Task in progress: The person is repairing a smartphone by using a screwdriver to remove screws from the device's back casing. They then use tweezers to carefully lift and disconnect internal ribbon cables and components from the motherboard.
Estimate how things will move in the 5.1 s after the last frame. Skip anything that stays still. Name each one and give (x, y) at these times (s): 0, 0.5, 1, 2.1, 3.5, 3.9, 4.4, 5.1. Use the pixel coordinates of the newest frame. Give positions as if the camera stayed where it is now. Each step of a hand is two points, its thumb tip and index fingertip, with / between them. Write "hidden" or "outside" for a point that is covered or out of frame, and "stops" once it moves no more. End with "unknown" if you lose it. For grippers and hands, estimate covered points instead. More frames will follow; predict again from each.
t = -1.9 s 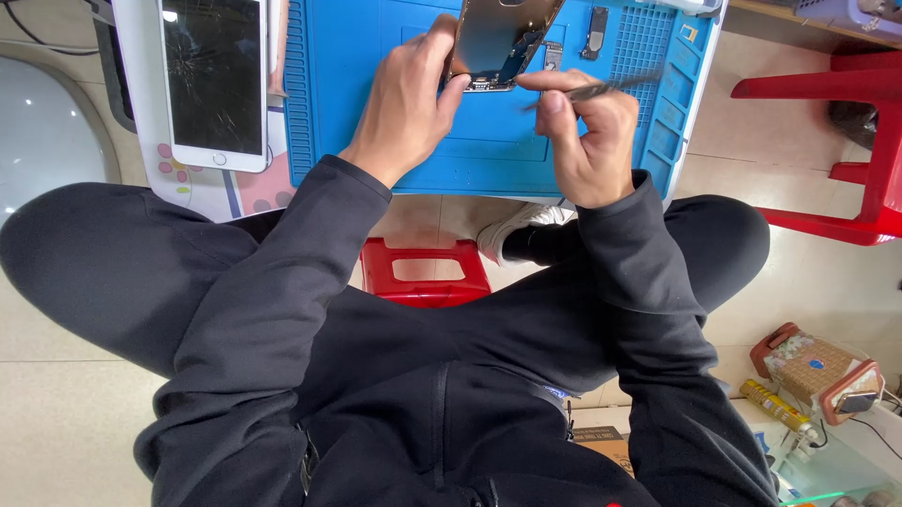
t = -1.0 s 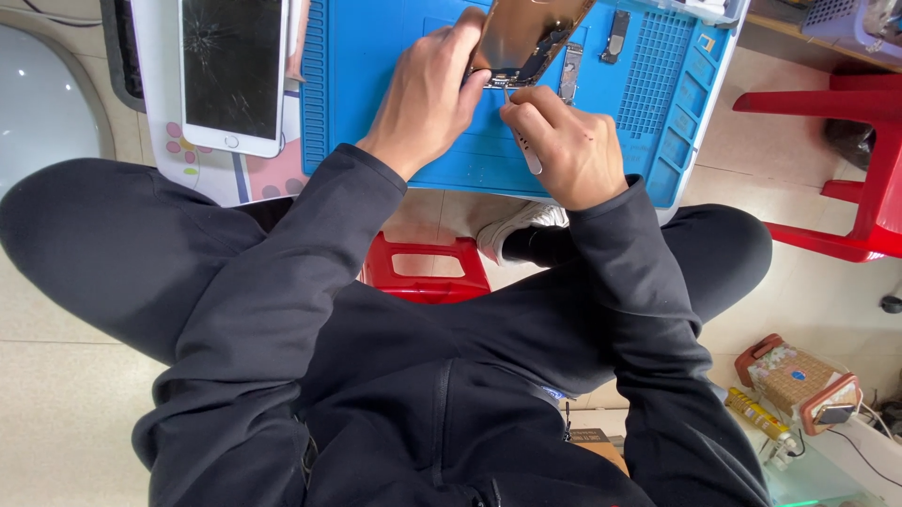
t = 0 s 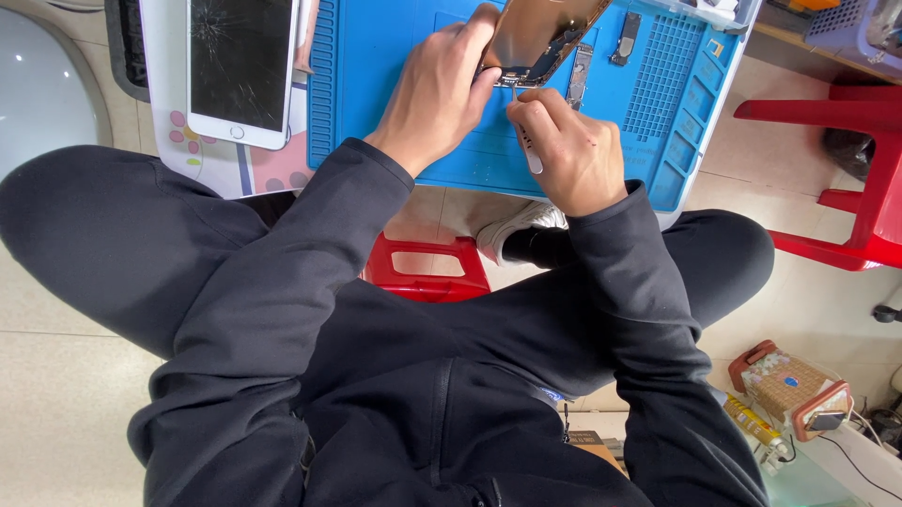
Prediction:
curved metal tweezers: (526, 137) (515, 138) (532, 139) (549, 189) (633, 87) (608, 96) (599, 117) (588, 108)
right hand: (517, 111)/(516, 113) (534, 120)/(511, 117) (518, 114)/(518, 119) (505, 182)/(504, 180) (582, 55)/(575, 73) (573, 79)/(562, 92) (563, 102)/(555, 117) (564, 108)/(554, 107)

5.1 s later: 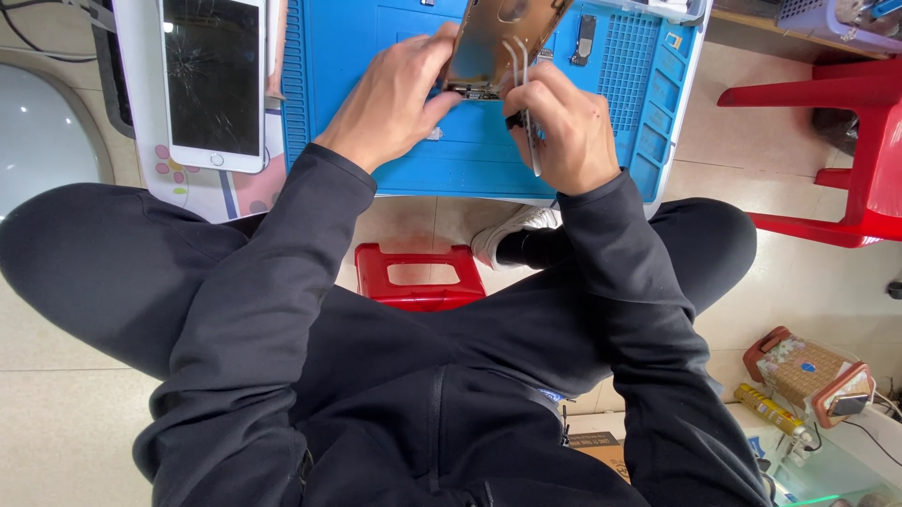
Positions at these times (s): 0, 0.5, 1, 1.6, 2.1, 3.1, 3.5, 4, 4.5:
gold phone back casing: (505, 28) (516, 46) (511, 34) (483, 0) (467, 6) (435, 60) (435, 59) (427, 56) (423, 60)
curved metal tweezers: (526, 107) (521, 126) (547, 130) (612, 98) (683, 63) stops
left hand: (461, 95)/(468, 42) (453, 91)/(467, 39) (459, 91)/(462, 55) (493, 78)/(491, 34) (503, 110)/(489, 53) (486, 76)/(484, 79) (483, 77)/(480, 81) (493, 99)/(478, 87) (484, 98)/(480, 91)
right hand: (526, 110)/(514, 110) (525, 126)/(507, 128) (490, 161)/(522, 129) (669, 59)/(661, 48) (619, 57)/(595, 51) (497, 105)/(486, 87) (464, 145)/(523, 28) (460, 143)/(498, 64) (457, 147)/(495, 69)

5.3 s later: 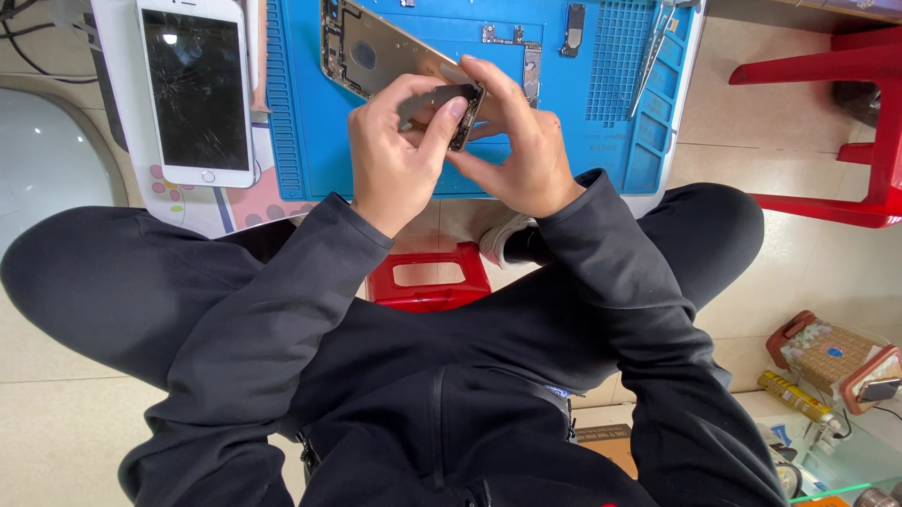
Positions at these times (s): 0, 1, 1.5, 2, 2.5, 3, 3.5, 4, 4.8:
gold phone back casing: (400, 68) (399, 68) (399, 68) (399, 68) (398, 68) (399, 67) (398, 69) (403, 66) (434, 75)
left hand: (460, 100)/(457, 88) (462, 103)/(459, 100) (461, 104)/(458, 102) (463, 100)/(456, 99) (458, 102)/(455, 97) (454, 118)/(452, 110) (453, 114)/(451, 114) (455, 112)/(457, 107) (478, 109)/(483, 60)
right hand: (444, 146)/(469, 66) (445, 147)/(467, 69) (444, 152)/(468, 73) (447, 146)/(469, 69) (444, 149)/(466, 71) (447, 141)/(466, 67) (443, 142)/(468, 63) (447, 127)/(469, 58) (477, 133)/(496, 49)

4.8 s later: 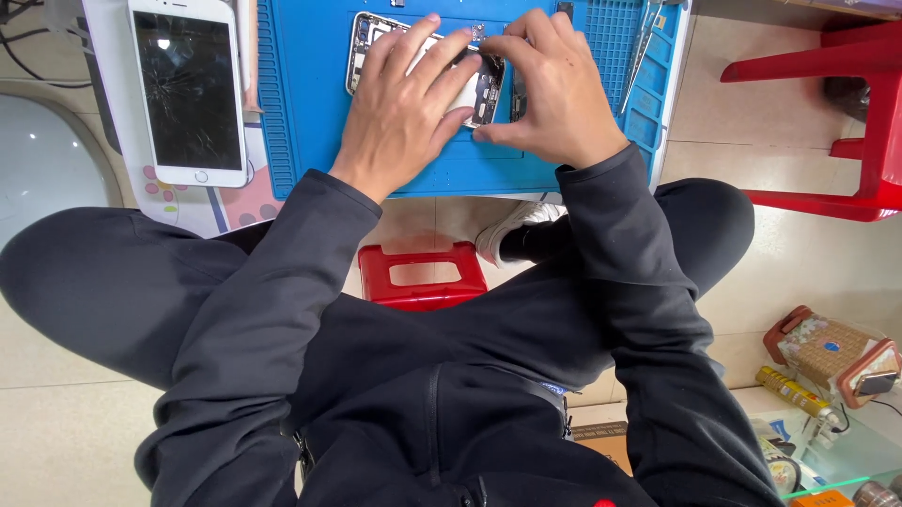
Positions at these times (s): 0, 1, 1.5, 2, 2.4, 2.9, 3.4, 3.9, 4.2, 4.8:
precision screwdriver: hidden hidden hidden outside (555, 48) (531, 72) (534, 53) (544, 68) (536, 78) (539, 77)
left hand: (470, 103)/(474, 54) (460, 102)/(444, 48) (465, 116)/(434, 46) (467, 109)/(470, 62) (462, 100)/(473, 76) (462, 100)/(470, 65) (427, 84)/(414, 33) (454, 94)/(438, 44) (443, 89)/(427, 48) (446, 83)/(426, 50)
right hand: (469, 127)/(486, 43) (473, 81)/(478, 44) unknown

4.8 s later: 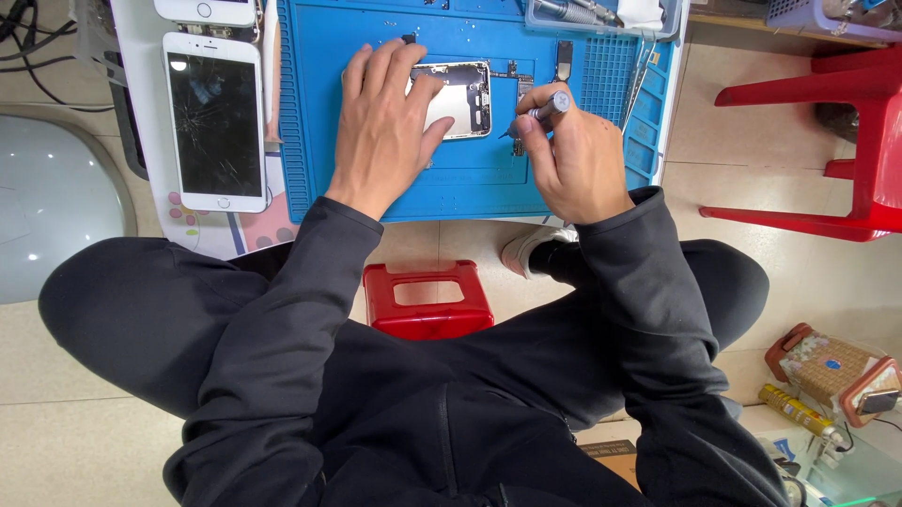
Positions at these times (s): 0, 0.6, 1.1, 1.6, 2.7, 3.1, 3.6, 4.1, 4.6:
gold phone back casing: (420, 103) (426, 114) (437, 133) (438, 126) (433, 124) (434, 122) (434, 126) (429, 126) (437, 122)
precision screwdriver: (538, 114) (550, 128) (509, 133) (513, 112) (494, 113) (492, 112) hidden hidden hidden
left hand: (450, 117)/(432, 87) (451, 112)/(440, 109) (447, 122)/(446, 127) (437, 113)/(445, 121) (439, 110)/(448, 119) (434, 111)/(437, 127) (429, 108)/(432, 120) (423, 115)/(429, 124) (427, 115)/(426, 119)
right hand: (523, 116)/(524, 111) (533, 124)/(530, 133) (502, 129)/(508, 132) (499, 108)/(502, 110) (477, 110)/(485, 113) (473, 108)/(486, 113) (462, 83)/(462, 84) (471, 87)/(447, 86) (480, 87)/(468, 87)

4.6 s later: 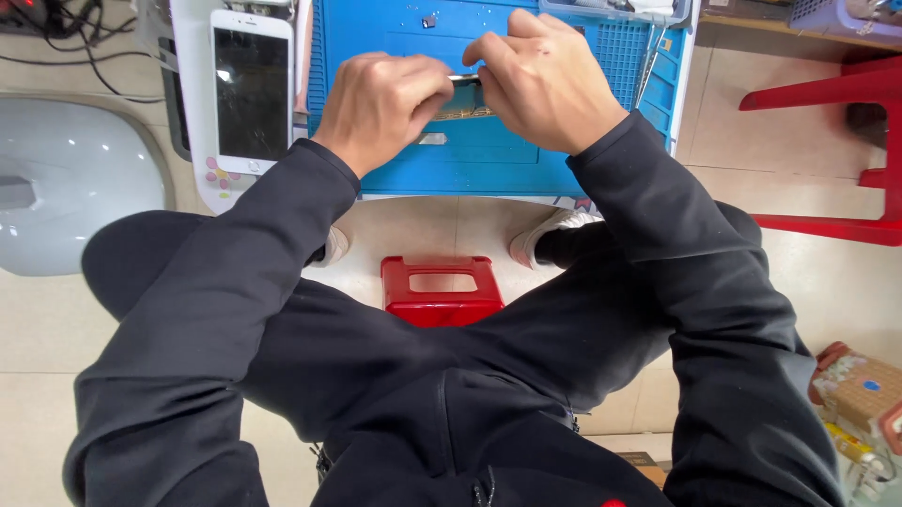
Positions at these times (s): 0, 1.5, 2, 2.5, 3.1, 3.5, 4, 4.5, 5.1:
precision screwdriver: hidden hidden (480, 75) (573, 25) outside outside outside outside outside
left hand: (441, 88)/(440, 90) (445, 78)/(434, 72) (445, 75)/(436, 65) (448, 75)/(434, 67) (448, 81)/(443, 70) (447, 81)/(449, 73) (446, 79)/(446, 73) (449, 70)/(443, 66) (466, 80)/(439, 78)
right hand: (491, 60)/(480, 59) (487, 61)/(473, 59) (474, 59)/(473, 59) (485, 54)/(479, 56) outside outside outside (494, 64)/(492, 39) (483, 70)/(491, 69)

